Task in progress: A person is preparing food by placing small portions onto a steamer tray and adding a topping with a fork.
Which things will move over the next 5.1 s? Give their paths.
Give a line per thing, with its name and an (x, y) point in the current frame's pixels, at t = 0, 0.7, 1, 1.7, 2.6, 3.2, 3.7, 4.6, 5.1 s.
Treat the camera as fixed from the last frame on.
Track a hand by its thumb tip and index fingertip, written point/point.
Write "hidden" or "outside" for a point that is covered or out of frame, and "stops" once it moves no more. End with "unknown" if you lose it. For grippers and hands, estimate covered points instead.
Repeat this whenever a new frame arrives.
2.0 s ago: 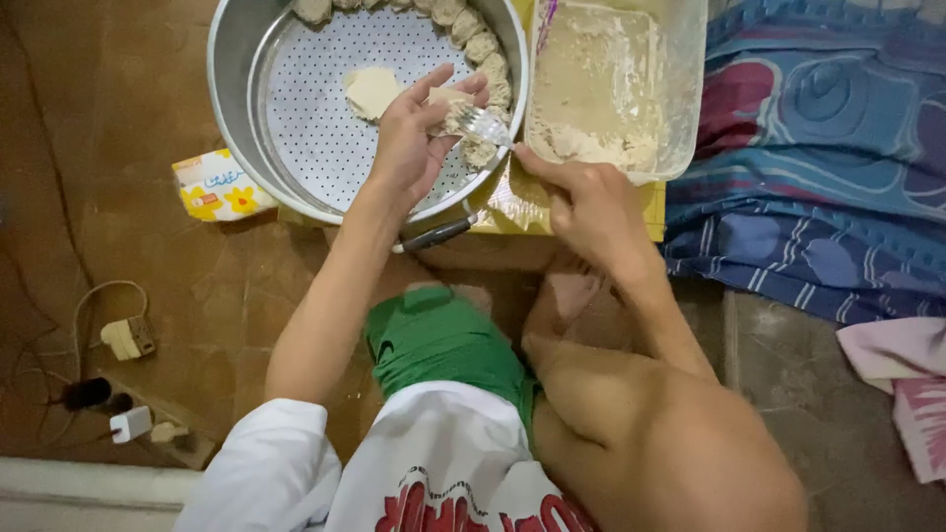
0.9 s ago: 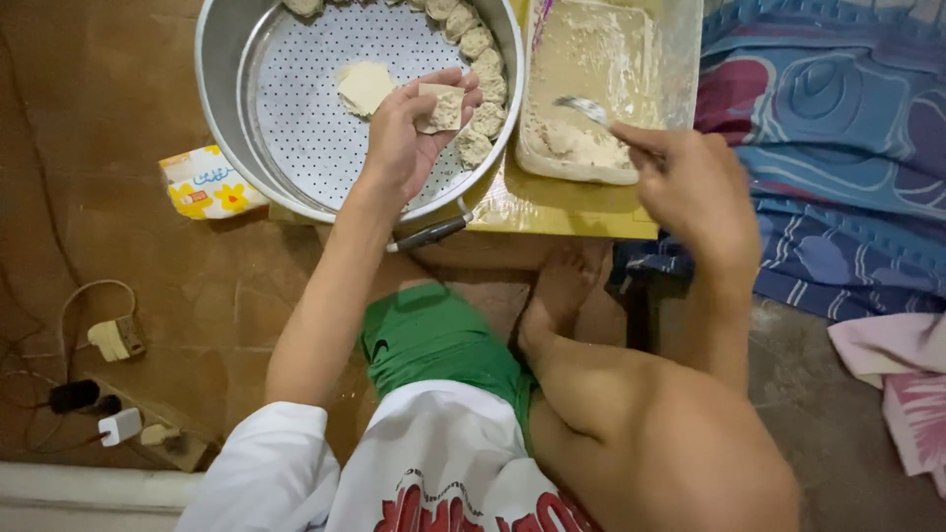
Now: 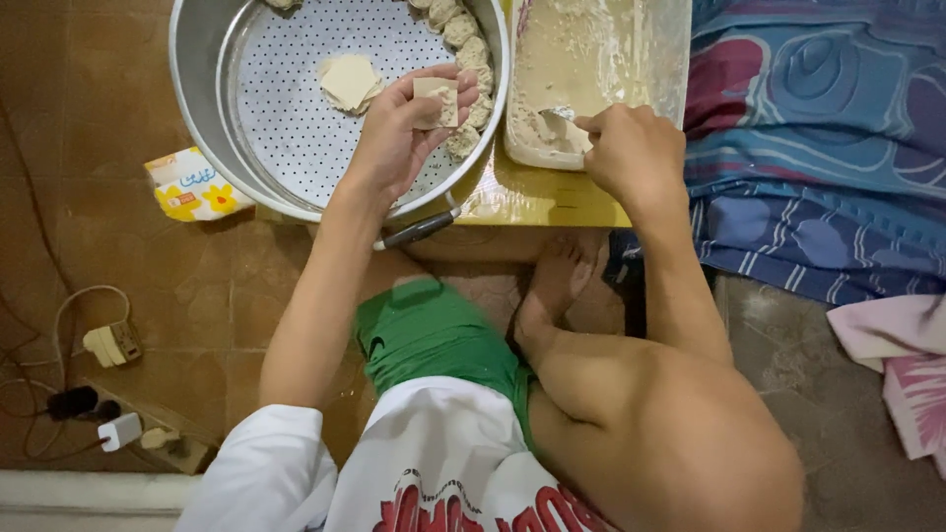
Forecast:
metal fork: (571, 117) (571, 73) (498, 118) (493, 111) (483, 122) (491, 119) (515, 100) (585, 118) (584, 110)
left hand: (438, 105)/(454, 70) (435, 98)/(454, 70) (437, 82)/(459, 71) (431, 95)/(433, 50) (433, 97)/(431, 48) (427, 96)/(427, 43) (421, 96)/(423, 49) (437, 99)/(440, 57) (438, 105)/(443, 62)
right hand: (609, 149)/(588, 127) (607, 113)/(588, 83) (560, 167)/(521, 127) (551, 166)/(522, 125) (553, 189)/(505, 133) (552, 178)/(512, 130) (577, 163)/(540, 118) (623, 145)/(604, 125) (630, 136)/(605, 114)

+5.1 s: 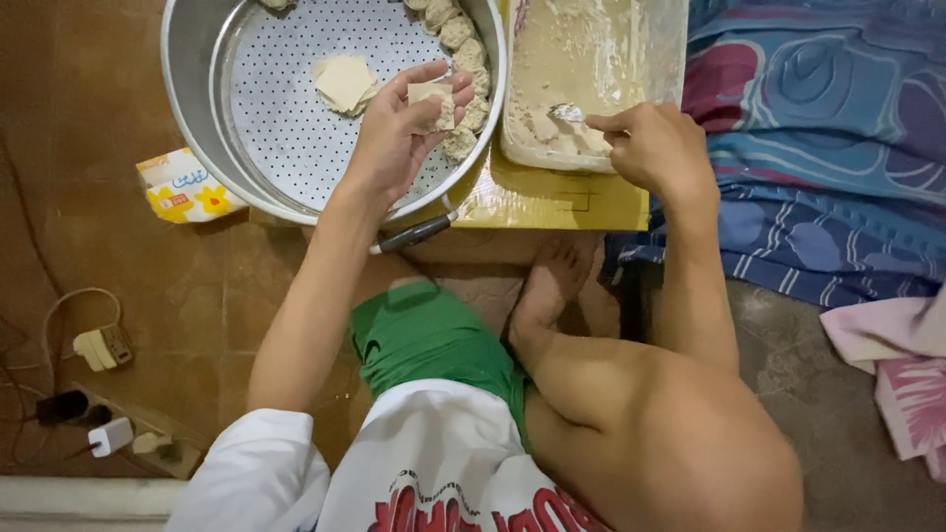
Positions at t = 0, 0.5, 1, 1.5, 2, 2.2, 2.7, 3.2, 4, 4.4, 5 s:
metal fork: (579, 117) (574, 116) (554, 83) (549, 89) (577, 120) (568, 112) (570, 81) (494, 128) (484, 122) stops
left hand: (436, 111)/(441, 69) (438, 110)/(444, 71) (414, 80)/(447, 71) (433, 98)/(448, 67) (442, 116)/(444, 70) (443, 115)/(445, 70) (427, 94)/(451, 71) (440, 105)/(451, 69) (424, 97)/(434, 54) (420, 91)/(429, 48) (423, 100)/(429, 48)
right hand: (625, 143)/(601, 121) (617, 138)/(596, 119) (591, 139)/(574, 98) (597, 148)/(573, 102) (618, 144)/(598, 124) (602, 137)/(584, 120) (610, 125)/(591, 91) (545, 173)/(508, 140) stops

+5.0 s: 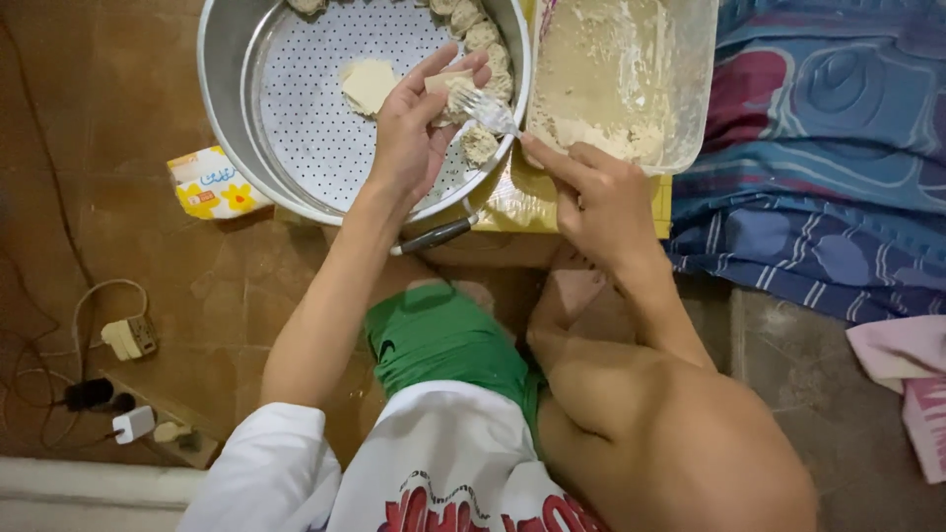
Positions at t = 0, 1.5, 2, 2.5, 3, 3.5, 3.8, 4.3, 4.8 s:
metal fork: (508, 126) (577, 121) (585, 113) (585, 100) (605, 68) (512, 125) (528, 128) (512, 117) (504, 114)
left hand: (446, 101)/(454, 47) (457, 97)/(459, 60) (458, 106)/(466, 68) (458, 108)/(466, 70) (447, 89)/(468, 69) (458, 95)/(473, 66) (444, 95)/(453, 55) stops
right hand: (561, 177)/(526, 139) (616, 154)/(596, 134) (632, 135)/(609, 119) (626, 130)/(607, 105) (641, 113)/(628, 82) (567, 174)/(531, 138) (580, 173)/(549, 135) (568, 174)/(535, 131) (561, 177)/(525, 134)

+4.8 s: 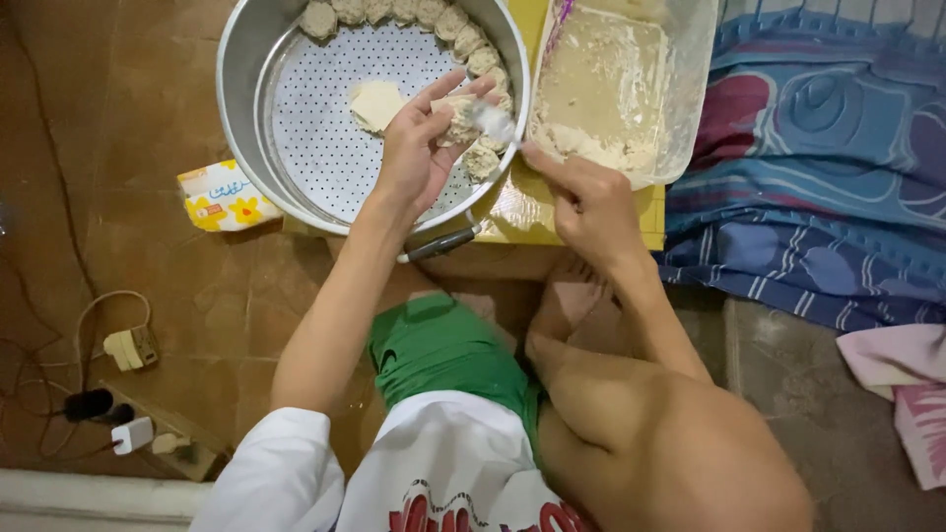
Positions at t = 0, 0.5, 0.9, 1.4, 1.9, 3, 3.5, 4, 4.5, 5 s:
metal fork: (508, 133) (601, 106) (580, 119) (605, 116) (507, 133) (573, 111) (621, 108) (620, 124) (577, 92) (513, 145)
left hand: (446, 112)/(458, 73) (444, 94)/(469, 80) (465, 118)/(469, 82) (452, 109)/(470, 83) (453, 96)/(475, 79) (449, 108)/(457, 79) (443, 110)/(458, 83) (448, 114)/(458, 84) (443, 98)/(468, 80) (459, 112)/(472, 84)
right hand: (563, 192)/(528, 151) (639, 147)/(624, 117) (621, 143)/(601, 124) (646, 138)/(629, 122) (562, 184)/(526, 142) (611, 133)/(593, 113) (664, 136)/(644, 112) (662, 151)/(638, 135) (614, 141)/(596, 111) (568, 186)/(532, 156)

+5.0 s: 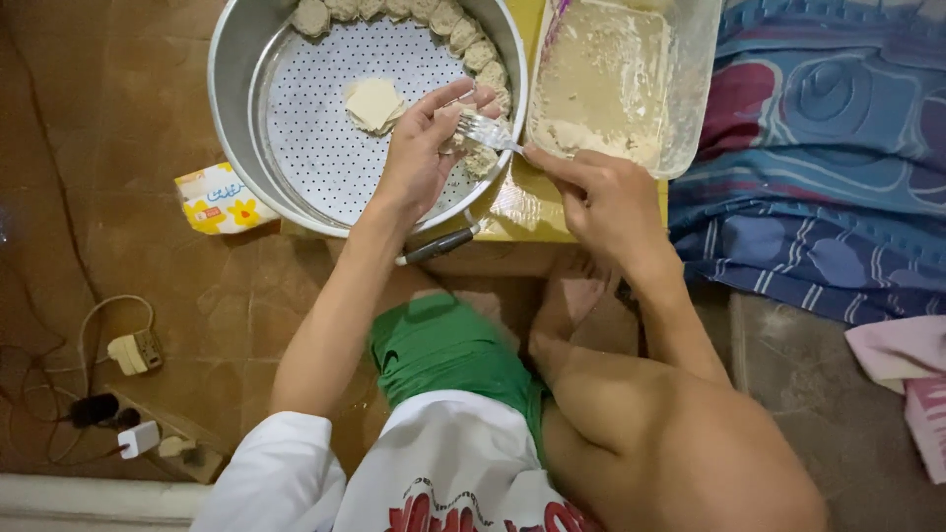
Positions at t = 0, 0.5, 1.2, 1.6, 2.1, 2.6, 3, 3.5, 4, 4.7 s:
metal fork: (508, 142) (612, 126) (592, 126) (591, 126) (592, 119) (598, 98) (544, 107) (563, 101) (535, 106) (536, 100)
dumpling wrapper with filling: (457, 127) (448, 117) (477, 77) (477, 77) (481, 80) (484, 81) stops
left hand: (453, 110)/(467, 81) (454, 111)/(460, 73) (486, 82)/(493, 40) (479, 78)/(499, 34) (479, 65)/(498, 25) (480, 56)/(501, 26) (489, 48)/(517, 32) (475, 63)/(486, 21) (480, 69)/(494, 25) (483, 70)/(493, 22)
right hand: (565, 183)/(528, 153) (660, 156)/(637, 129) (639, 157)/(613, 132) (639, 151)/(614, 127) (637, 145)/(615, 120) (641, 138)/(624, 106) (584, 154)/(560, 116) (603, 157)/(586, 113) (589, 164)/(558, 117) (583, 160)/(554, 118)

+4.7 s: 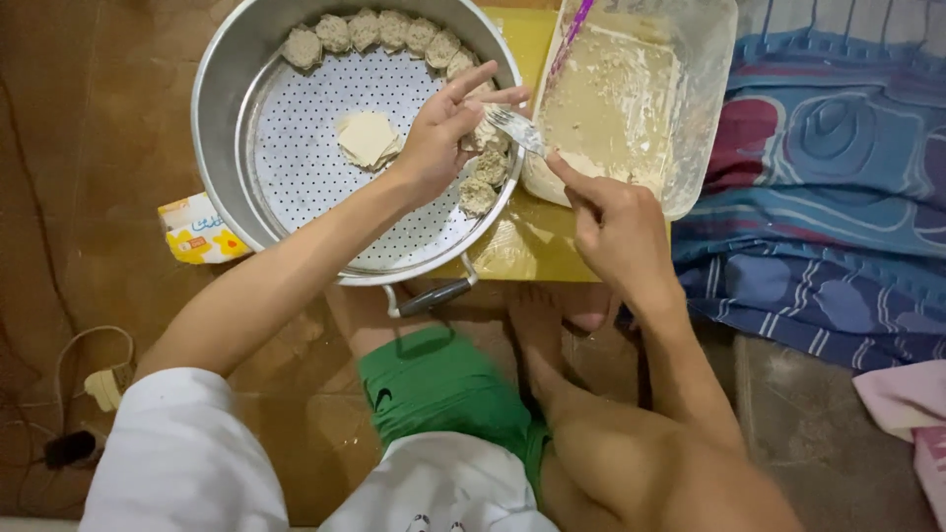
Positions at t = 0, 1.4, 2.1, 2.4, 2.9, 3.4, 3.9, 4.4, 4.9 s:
metal fork: (538, 143) (609, 166) (585, 166) (587, 164) (603, 132) (536, 144) (534, 149) stops
left hand: (484, 111)/(494, 63) (487, 112)/(497, 80) (492, 120)/(503, 81) (494, 124)/(506, 87) (478, 93)/(506, 79) (485, 107)/(503, 72) (474, 97)/(498, 73) (478, 94)/(500, 69) (484, 104)/(500, 77)
right hand: (585, 203)/(555, 162) (664, 202)/(635, 174) (644, 196)/(609, 164) (640, 188)/(611, 161) (647, 167)/(630, 137) (586, 194)/(556, 154) (579, 204)/(549, 160) (585, 205)/(549, 164) (589, 198)/(556, 163)

